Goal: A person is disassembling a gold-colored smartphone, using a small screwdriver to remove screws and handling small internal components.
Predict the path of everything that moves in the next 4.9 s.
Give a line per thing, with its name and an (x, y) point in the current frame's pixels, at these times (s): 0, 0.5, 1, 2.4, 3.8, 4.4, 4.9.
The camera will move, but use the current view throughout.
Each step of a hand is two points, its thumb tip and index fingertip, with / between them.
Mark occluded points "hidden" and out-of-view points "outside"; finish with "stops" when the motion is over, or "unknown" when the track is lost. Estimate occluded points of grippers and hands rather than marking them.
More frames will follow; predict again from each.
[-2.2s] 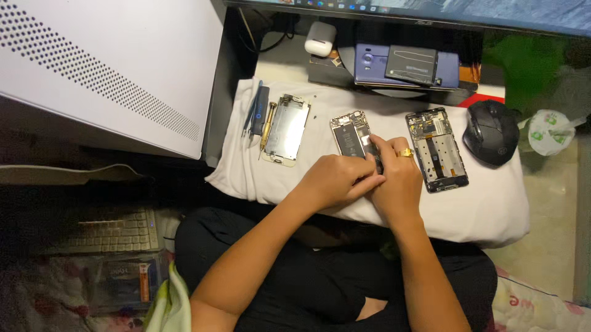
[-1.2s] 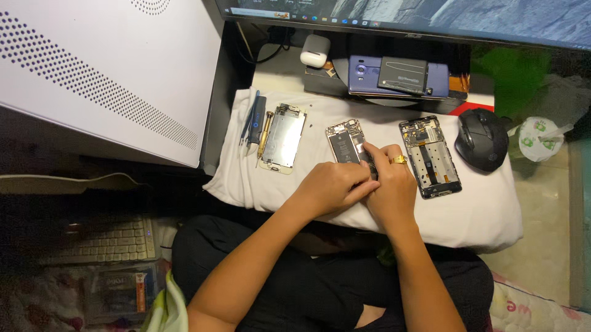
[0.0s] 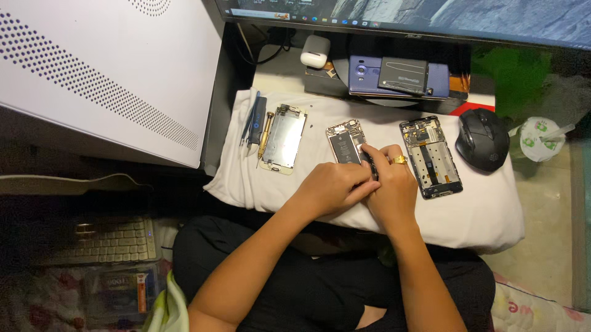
left hand: (376, 186)/(359, 191) (375, 187)/(359, 191) (376, 187)/(359, 191) (374, 184)/(359, 190) (374, 186)/(359, 190) (376, 186)/(359, 191) (361, 194)/(356, 134)
right hand: (364, 166)/(364, 152) (363, 166)/(364, 151) (364, 166)/(364, 151) (364, 167)/(365, 150) (365, 167)/(365, 151) (365, 167)/(365, 151) (375, 202)/(382, 143)

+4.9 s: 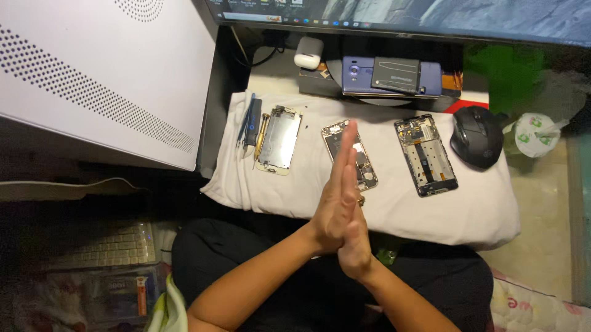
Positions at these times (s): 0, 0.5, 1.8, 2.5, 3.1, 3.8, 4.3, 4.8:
left hand: (355, 195)/(350, 135) (359, 216)/(354, 144) (377, 244)/(391, 176) (348, 212)/(341, 147) (387, 197)/(402, 161) (378, 196)/(405, 166) stops
right hand: (369, 202)/(374, 144) (362, 216)/(371, 169) (349, 209)/(343, 164) (349, 219)/(325, 177) (352, 188)/(361, 157) (345, 191)/(356, 161) stops

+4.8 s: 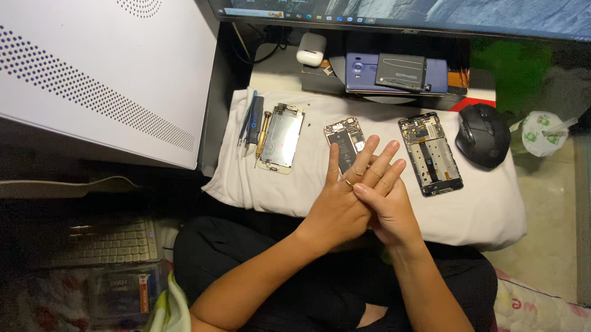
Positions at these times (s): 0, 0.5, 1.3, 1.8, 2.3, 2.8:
left hand: (382, 195)/(407, 164) (386, 196)/(408, 165) (381, 194)/(403, 165) (344, 170)/(356, 141) (336, 161)/(348, 133) (350, 163)/(349, 132)
right hand: (351, 190)/(359, 160) (344, 191)/(357, 158) (357, 184)/(362, 161) (352, 175)/(358, 142) (348, 180)/(360, 140) (357, 174)/(361, 140)

